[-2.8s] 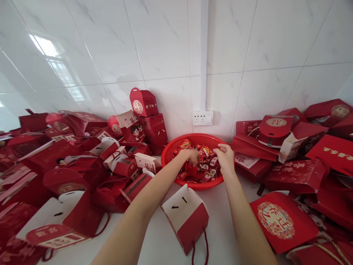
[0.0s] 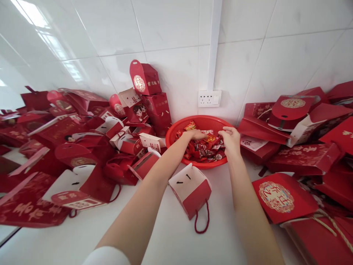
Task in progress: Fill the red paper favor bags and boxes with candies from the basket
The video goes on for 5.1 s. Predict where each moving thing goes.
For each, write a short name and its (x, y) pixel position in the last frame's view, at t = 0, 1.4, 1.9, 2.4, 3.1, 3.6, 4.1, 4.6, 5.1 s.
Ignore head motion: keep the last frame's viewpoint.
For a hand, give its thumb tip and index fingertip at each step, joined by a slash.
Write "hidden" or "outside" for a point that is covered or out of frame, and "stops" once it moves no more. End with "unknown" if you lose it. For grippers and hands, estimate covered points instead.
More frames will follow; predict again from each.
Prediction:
handful of small wrapped candies: hidden (205, 136) (204, 135) (216, 132) (218, 132) stops
left hand: (205, 138)/(200, 136) (201, 130)/(202, 119) (202, 142)/(204, 129) (191, 146)/(195, 142) (201, 146)/(202, 145) (194, 128)/(197, 123) (201, 149)/(206, 143) (201, 151)/(202, 147) (204, 139)/(207, 132)
right hand: (218, 131)/(222, 128) (204, 143)/(203, 137) (202, 137)/(204, 135) (212, 131)/(215, 131) (213, 130)/(214, 130) stops

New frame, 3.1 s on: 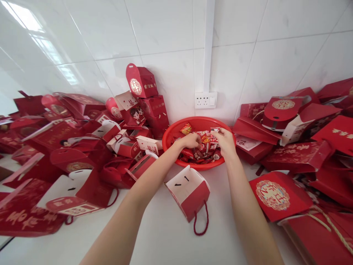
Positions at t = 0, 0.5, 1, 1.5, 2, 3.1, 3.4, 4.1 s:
left hand: (200, 147)/(200, 146) (192, 129)/(195, 125) (199, 150)/(204, 144) (200, 152)/(201, 148) (202, 139)/(205, 133) (206, 157)/(210, 155) (201, 145)/(208, 142) (204, 136)/(207, 127)

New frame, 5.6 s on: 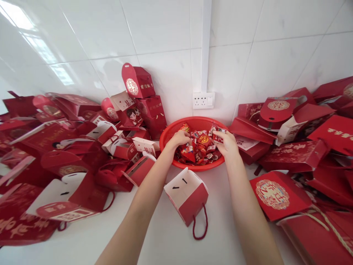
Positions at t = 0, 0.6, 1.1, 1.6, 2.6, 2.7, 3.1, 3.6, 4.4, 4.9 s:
handful of small wrapped candies: (218, 135) (212, 136) (211, 136) (211, 127) (174, 161) (174, 162) (172, 205) (172, 205) (172, 205) hidden
red snack packet with cartoon print: hidden (190, 132) (191, 132) (186, 126) (150, 135) (151, 135) (153, 137) (173, 143) (183, 146) (196, 144)
left hand: (190, 144)/(191, 138) (187, 123)/(188, 120) (187, 123)/(188, 120) (180, 118)/(175, 116) (132, 126)/(126, 110) (133, 126)/(127, 110) (141, 128)/(130, 112) (166, 149)/(159, 121) (174, 146)/(179, 144) (176, 194)/(178, 197)
right hand: (211, 132)/(217, 129) (205, 140)/(206, 133) (205, 140)/(205, 134) (200, 127)/(202, 124) (165, 171)/(165, 179) (166, 171)/(166, 180) (173, 165)/(172, 162) (182, 140)/(184, 132) (190, 140)/(194, 134) (203, 136)/(209, 131)

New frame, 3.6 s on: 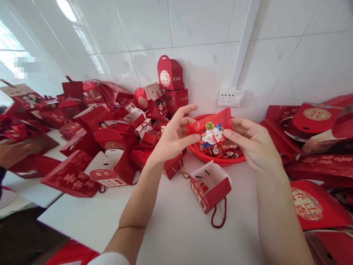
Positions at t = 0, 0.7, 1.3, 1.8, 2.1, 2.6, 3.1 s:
red favor box with white lining and cord handles: (211, 186) (211, 186) (211, 187) (214, 184) (216, 185) (208, 180) (202, 180)
red snack packet with cartoon print: (211, 132) (219, 137) (232, 136) (217, 165) (223, 177) (208, 180) (202, 174)
left hand: (206, 137)/(200, 110) (212, 135)/(213, 135) (203, 179)/(204, 184) (195, 178)/(208, 169) (196, 179)/(209, 169) (191, 178)/(206, 163) (189, 174)/(202, 162)
right hand: (222, 131)/(221, 124) (229, 132)/(229, 127) (244, 128)/(247, 125) (227, 159)/(234, 159) (227, 169)/(224, 169) (220, 171)/(214, 171) (212, 167)/(206, 167)

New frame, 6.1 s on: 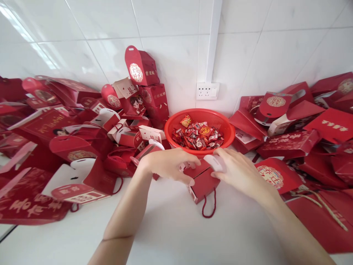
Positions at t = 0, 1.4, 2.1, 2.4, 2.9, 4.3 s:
red favor box with white lining and cord handles: (203, 181) (197, 189) (200, 185) (199, 185) (207, 174) (203, 174)
left hand: (193, 186)/(202, 169) (197, 189)/(190, 176) (198, 186)/(192, 169) (195, 181)/(194, 165) (174, 159)/(179, 151) (197, 166)/(206, 155)
right hand: (216, 171)/(214, 160) (212, 196)/(222, 186) (217, 172)/(219, 170) (220, 161)/(219, 157) (228, 146)/(230, 148) (217, 162)/(211, 147)

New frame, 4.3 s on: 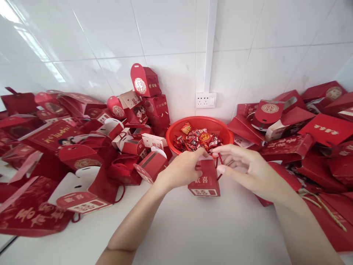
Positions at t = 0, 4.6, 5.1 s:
red favor box with white lining and cord handles: (204, 178) outside outside
left hand: (199, 171)/(207, 160) (227, 139)/(229, 133) (287, 199)/(290, 154)

